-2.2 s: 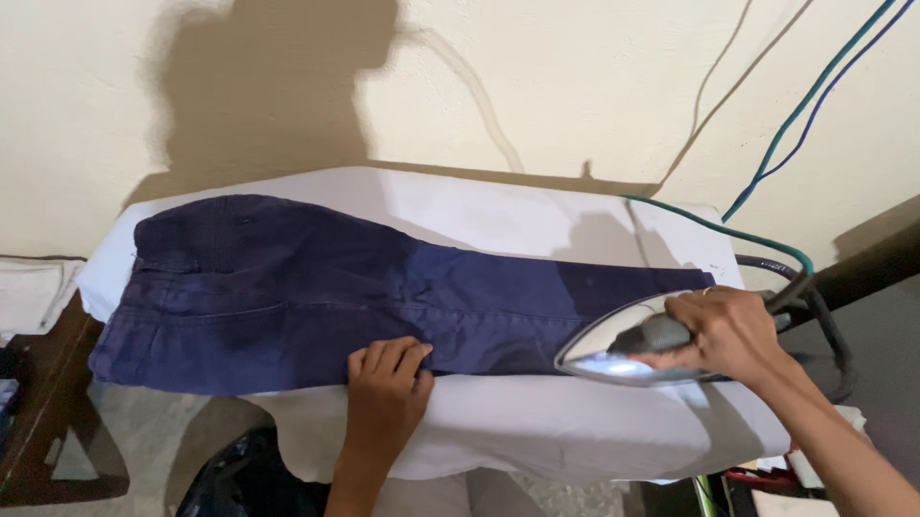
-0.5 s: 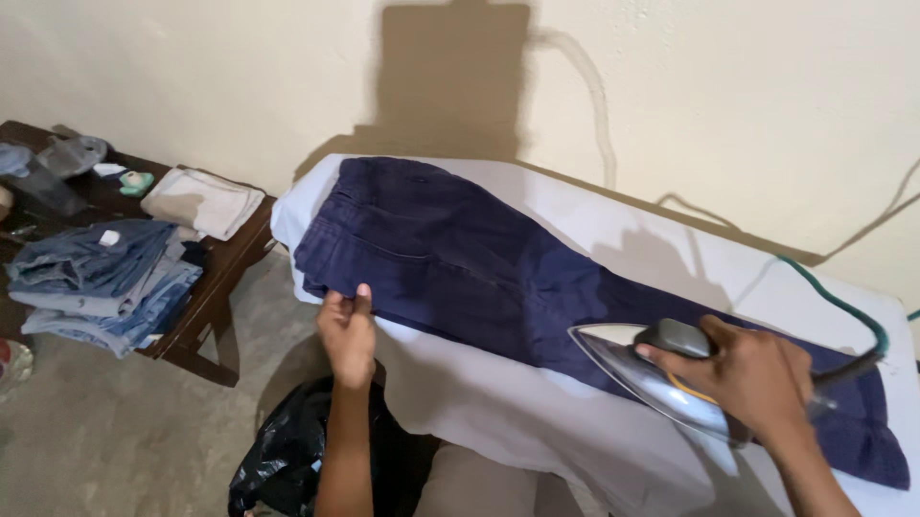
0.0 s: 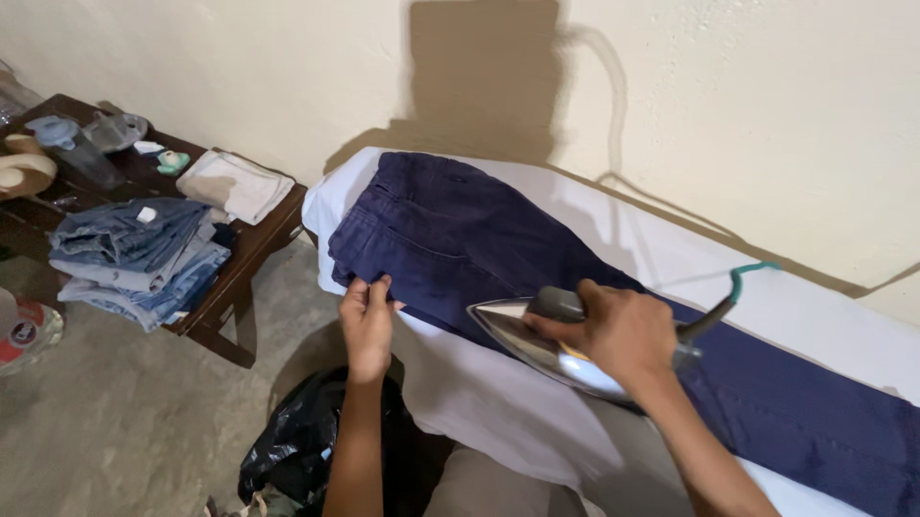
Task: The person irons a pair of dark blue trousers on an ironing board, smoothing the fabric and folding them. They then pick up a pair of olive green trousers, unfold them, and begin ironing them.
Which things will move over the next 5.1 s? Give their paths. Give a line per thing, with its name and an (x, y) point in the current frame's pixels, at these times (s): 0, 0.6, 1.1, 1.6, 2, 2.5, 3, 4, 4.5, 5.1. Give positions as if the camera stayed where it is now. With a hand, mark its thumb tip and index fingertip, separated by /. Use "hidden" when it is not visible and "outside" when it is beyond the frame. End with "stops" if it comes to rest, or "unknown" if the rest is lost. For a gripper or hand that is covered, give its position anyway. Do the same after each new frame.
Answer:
grey and chrome clothes iron: (578, 345) (595, 362) (653, 331) (641, 301) (682, 316) (732, 341) (708, 349) (595, 271) (602, 282) (616, 281)
left hand: (384, 279)/(390, 288) (479, 326)/(458, 319) (545, 349)/(488, 308) (543, 348)/(485, 310) (544, 348)/(487, 308) (547, 239)/(536, 227) (538, 213)/(513, 216) (442, 179)/(391, 168) (386, 157)/(379, 153) (484, 227)/(490, 206)
right hand: (524, 323)/(591, 323) (541, 349)/(606, 340) (603, 301)/(671, 308) (598, 282)/(659, 271) (637, 297)/(703, 288) (693, 335)/(755, 327) (670, 339)/(722, 315) (546, 241)/(606, 243) (555, 260)/(613, 258) (567, 258)/(622, 258)

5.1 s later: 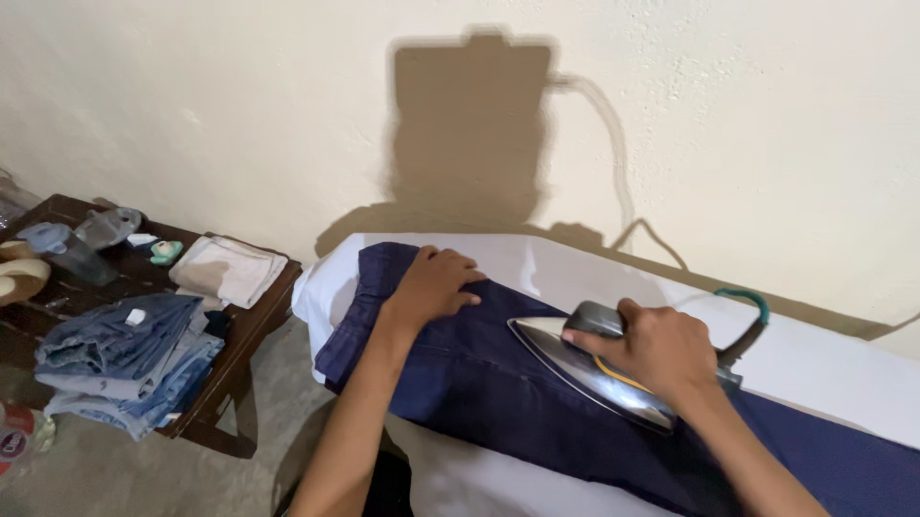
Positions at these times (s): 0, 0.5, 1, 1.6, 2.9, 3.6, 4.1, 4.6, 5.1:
grey and chrome clothes iron: (621, 362) (567, 316) (579, 330) (510, 321) (542, 306) (587, 327) (699, 389) (548, 340) (740, 398)
left hand: (476, 304)/(481, 280) (469, 268)/(464, 235) (478, 371)/(390, 311) (483, 398)/(364, 306) (502, 365)/(442, 316) (497, 362)/(453, 317) (492, 362)/(454, 320) (457, 343)/(424, 304) (585, 359)/(565, 319)
right hand: (565, 342)/(625, 333) (515, 289)/(573, 287) (530, 314)/(580, 302) (454, 311)/(513, 292) (487, 285)/(550, 282) (536, 306)/(595, 294) (657, 385)/(711, 349) (506, 336)/(562, 314) (693, 396)/(753, 362)

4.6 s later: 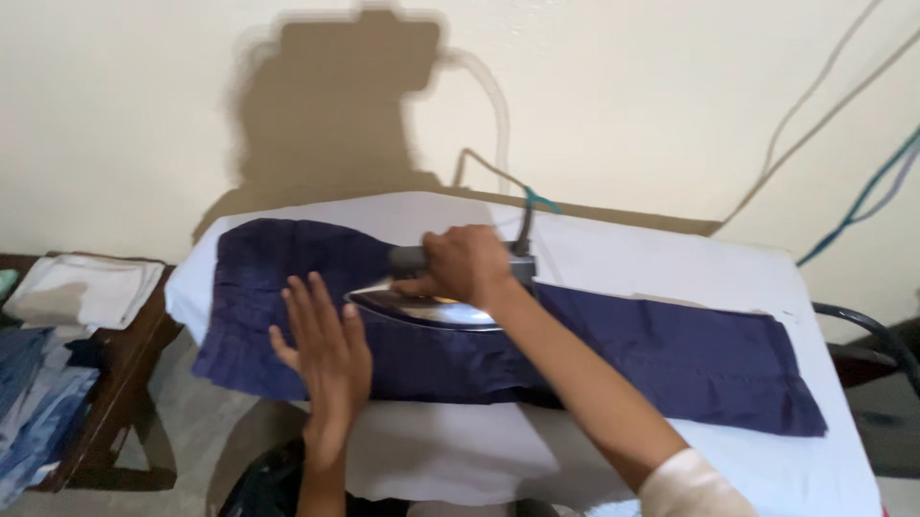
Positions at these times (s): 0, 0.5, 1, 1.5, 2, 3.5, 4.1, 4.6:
grey and chrome clothes iron: (438, 290) (606, 309) (695, 327) (495, 303) (666, 321) (627, 375) (533, 381) (503, 375)
left hand: (350, 308)/(313, 277) (475, 301)/(455, 269) (485, 324)/(454, 275) (443, 337)/(393, 275) (493, 332)/(420, 267) (473, 402)/(477, 390) (318, 366)/(317, 382) (313, 370)/(315, 371)
right hand: (397, 293)/(449, 264) (568, 315)/(615, 277) (666, 334)/(724, 313) (455, 301)/(499, 277) (628, 320)/(683, 293) (579, 364)/(643, 348) (486, 389)/(547, 351) (446, 373)/(513, 348)

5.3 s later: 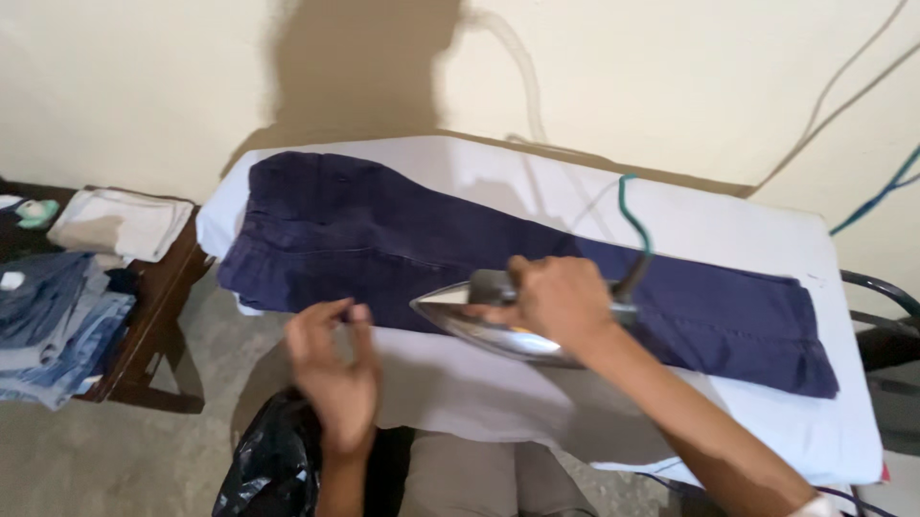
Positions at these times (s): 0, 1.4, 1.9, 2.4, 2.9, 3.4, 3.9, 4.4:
grey and chrome clothes iron: (520, 319) (733, 358) (758, 260) (788, 236) (794, 282) (790, 288) stops
dark blue trousers: (489, 266) (489, 266) (489, 266) (489, 266) (397, 231) (377, 257) (428, 268) (464, 293)
left hand: (358, 311)/(346, 306) (501, 313)/(471, 267) (615, 372)/(638, 330) (706, 364)/(727, 325) (416, 266)/(447, 302) (378, 264)/(374, 257) (425, 237)/(408, 220) (512, 315)/(515, 260)
right hand: (468, 319)/(525, 282) (692, 371)/(763, 359) (697, 240)/(763, 232) (733, 216)/(800, 224) (767, 253)/(810, 262) (607, 329)/(664, 250) (603, 340)/(609, 293) (664, 375)/(686, 331)

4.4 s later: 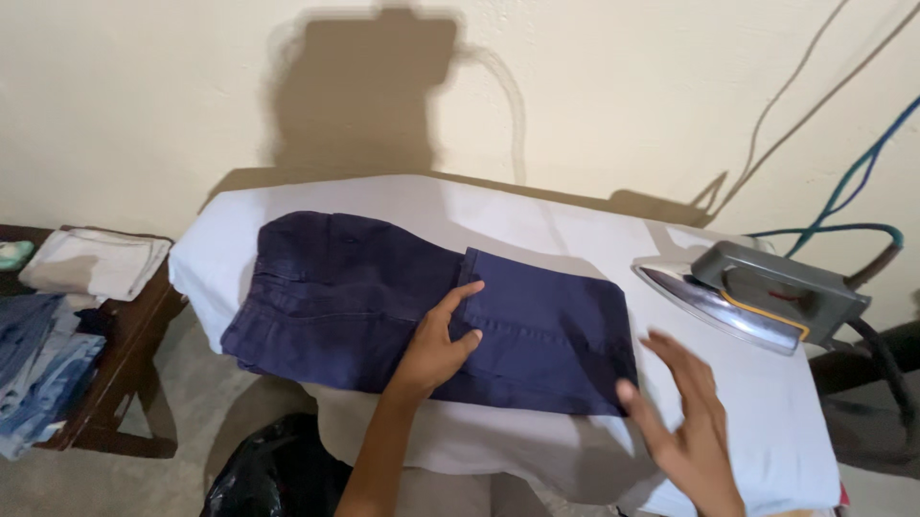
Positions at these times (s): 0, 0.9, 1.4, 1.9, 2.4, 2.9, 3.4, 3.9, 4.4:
grey and chrome clothes iron: (747, 297) (716, 327) (587, 339) (559, 343) (580, 320) (568, 282) (691, 314) (755, 341) (741, 334)
dark blue trousers: (431, 316) (429, 316) (415, 302) (415, 302) (415, 302) (415, 302) (415, 302) (500, 316) (472, 321)
left hand: (480, 335)/(481, 282) (459, 350)/(440, 342) (445, 348)/(438, 337) (438, 346)/(432, 338) (489, 364)/(455, 322) (494, 366)/(454, 318) (531, 396)/(540, 328) (601, 338)/(597, 287) (441, 336)/(459, 321)
right hand: (624, 388)/(644, 344) (688, 286)/(745, 269) (538, 328)/(590, 321) (507, 353)/(563, 344) (527, 294)/(581, 303) (516, 247)/(565, 249) (642, 264)/(693, 279) (696, 286)/(758, 306) (693, 288)/(751, 309)

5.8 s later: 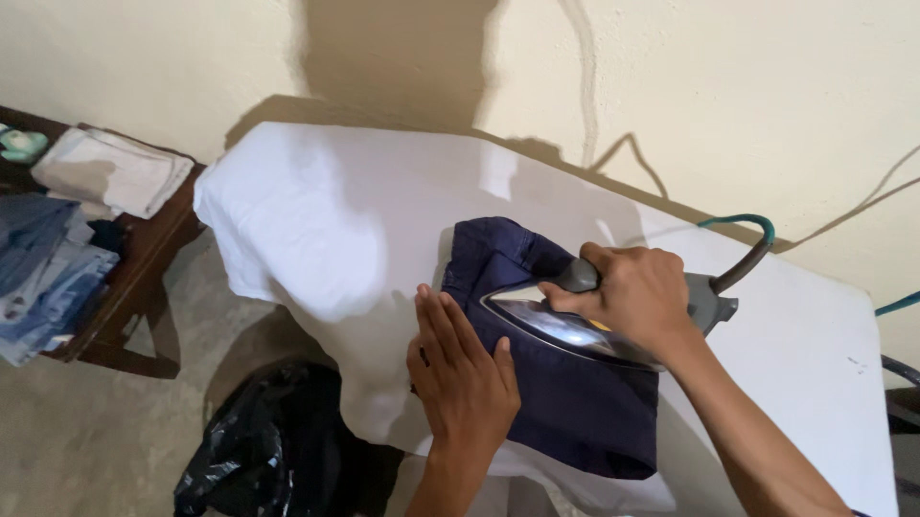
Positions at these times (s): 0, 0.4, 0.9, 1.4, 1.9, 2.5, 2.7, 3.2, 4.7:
grey and chrome clothes iron: (604, 312) (573, 303) (698, 350) (812, 363) (825, 376) (592, 262) (540, 222) (558, 301) (800, 341)
dark blue trousers: (553, 366) (553, 366) (538, 341) (561, 317) (559, 323) (559, 323) (559, 323) (559, 323) (573, 306)
left hand: (504, 338)/(442, 296) (499, 341)/(439, 295) (502, 338)/(418, 325) (569, 310)/(544, 254) (586, 429)/(599, 381) (550, 428)/(539, 366) (542, 418)/(539, 367) (537, 418)/(528, 385) (542, 242)/(503, 199)
right hand: (543, 292)/(597, 276) (507, 275)/(565, 276) (634, 314)/(693, 313) (754, 298)/(806, 314) (767, 311)/(816, 334) (510, 235)/(565, 223) (457, 195)/(491, 193) (464, 291)/(509, 275) (657, 322)/(709, 285)

